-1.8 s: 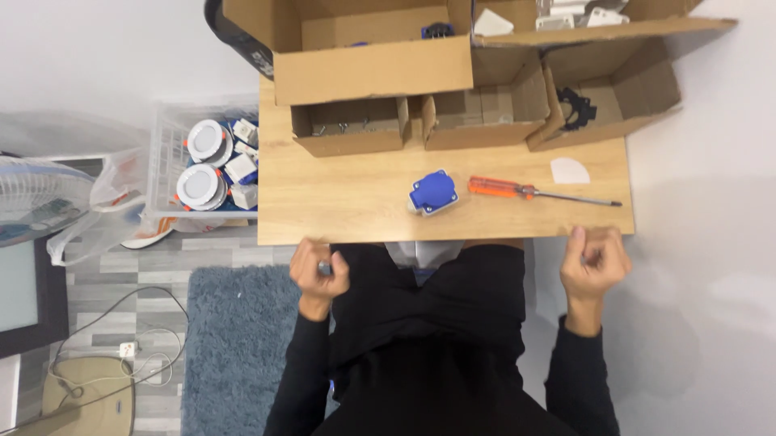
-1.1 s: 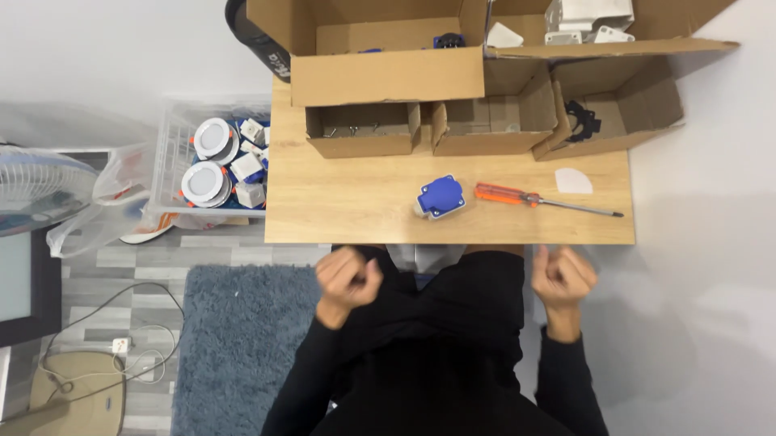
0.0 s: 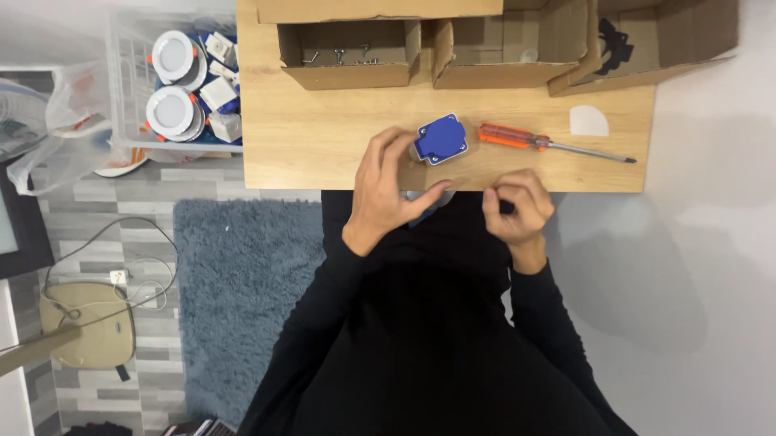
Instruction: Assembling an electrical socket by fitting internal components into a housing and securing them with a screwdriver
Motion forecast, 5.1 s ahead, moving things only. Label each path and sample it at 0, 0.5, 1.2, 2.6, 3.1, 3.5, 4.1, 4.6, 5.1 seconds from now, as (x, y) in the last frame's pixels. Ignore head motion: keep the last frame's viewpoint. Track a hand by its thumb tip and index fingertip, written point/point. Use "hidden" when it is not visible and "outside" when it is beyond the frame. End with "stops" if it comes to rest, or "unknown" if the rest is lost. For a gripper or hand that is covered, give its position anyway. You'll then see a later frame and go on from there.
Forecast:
blue and white electrical socket: (440, 139) (442, 146) (457, 141) (444, 157) (443, 159) (447, 165) stops
left hand: (447, 178)/(415, 138) (452, 168)/(440, 121) (445, 183)/(427, 126) (445, 179)/(440, 119) (444, 179)/(438, 118) (449, 182)/(441, 122) (451, 187)/(441, 120) (449, 177)/(445, 128) (451, 184)/(447, 129)
right hand: (485, 184)/(493, 197) (458, 168)/(476, 111) (442, 178)/(474, 127) (455, 186)/(470, 120) (451, 186)/(466, 128) (466, 184)/(461, 133) (462, 178)/(472, 125) (465, 178)/(466, 126) (466, 175)/(471, 122)

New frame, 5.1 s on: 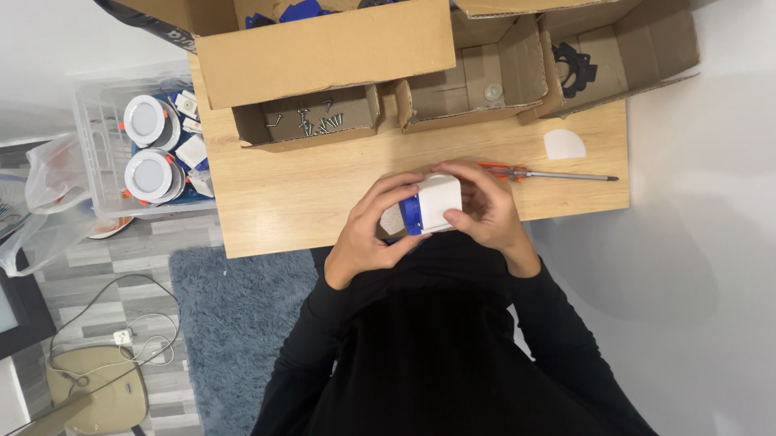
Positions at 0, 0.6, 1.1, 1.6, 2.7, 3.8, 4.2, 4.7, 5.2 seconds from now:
blue and white electrical socket: (432, 205) (430, 209) (430, 207) (431, 205) (420, 210) (396, 203) (402, 201) (405, 199) (408, 199)
thin white plastic piece: (564, 145) (564, 145) (564, 145) (564, 145) (564, 145) (564, 145) (557, 146) (561, 166) (577, 139)
left hand: (433, 235)/(419, 181) (430, 235)/(418, 180) (432, 235)/(423, 185) (431, 230)/(423, 184) (412, 227)/(401, 193) (404, 223)/(380, 182) (407, 218)/(385, 181) stops
right hand: (448, 219)/(446, 162) (456, 226)/(449, 172) (443, 225)/(446, 169) (446, 229)/(438, 169) (456, 228)/(441, 168) (492, 188)/(496, 171) (544, 153)/(563, 136) (553, 162)/(569, 136) (563, 148)/(588, 126)

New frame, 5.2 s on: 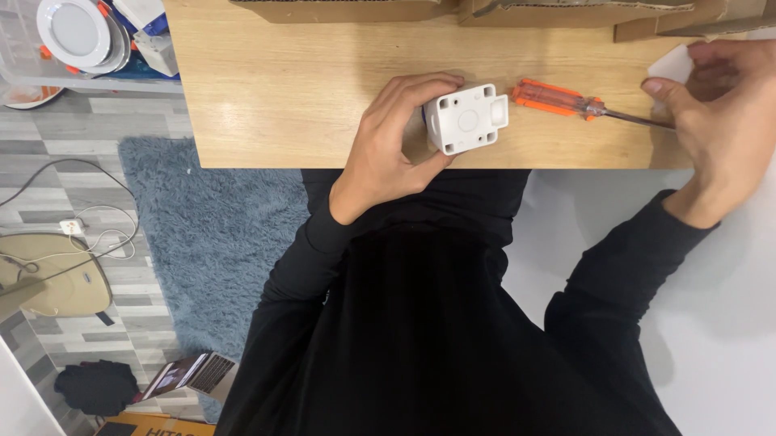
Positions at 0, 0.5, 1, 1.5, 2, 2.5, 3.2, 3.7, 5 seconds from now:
thin white plastic piece: (671, 70) (637, 101) (497, 88) (486, 82) (485, 81) (488, 78) (487, 79) (492, 84) (512, 73)
right hand: (650, 80)/(697, 54) (645, 75)/(660, 72) (489, 84)/(491, 79) (476, 76)/(481, 71) (477, 76)/(481, 74) (479, 75)/(482, 73) (476, 76)/(478, 73) (483, 78)/(485, 71) (508, 72)/(503, 60)

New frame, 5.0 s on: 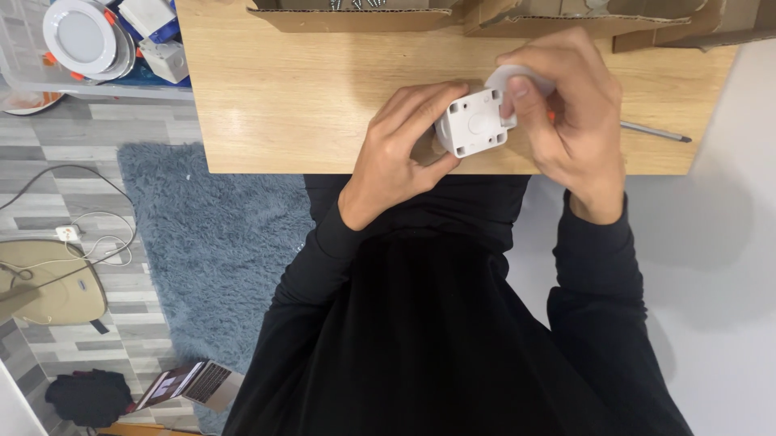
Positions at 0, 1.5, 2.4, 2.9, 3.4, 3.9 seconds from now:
blue and white electrical socket: (473, 124) (457, 129) stops
thin white plastic piece: (515, 81) (501, 121) (503, 124) (503, 124) (505, 116) (505, 122)
right hand: (512, 81)/(507, 69) (482, 111)/(483, 100) stops

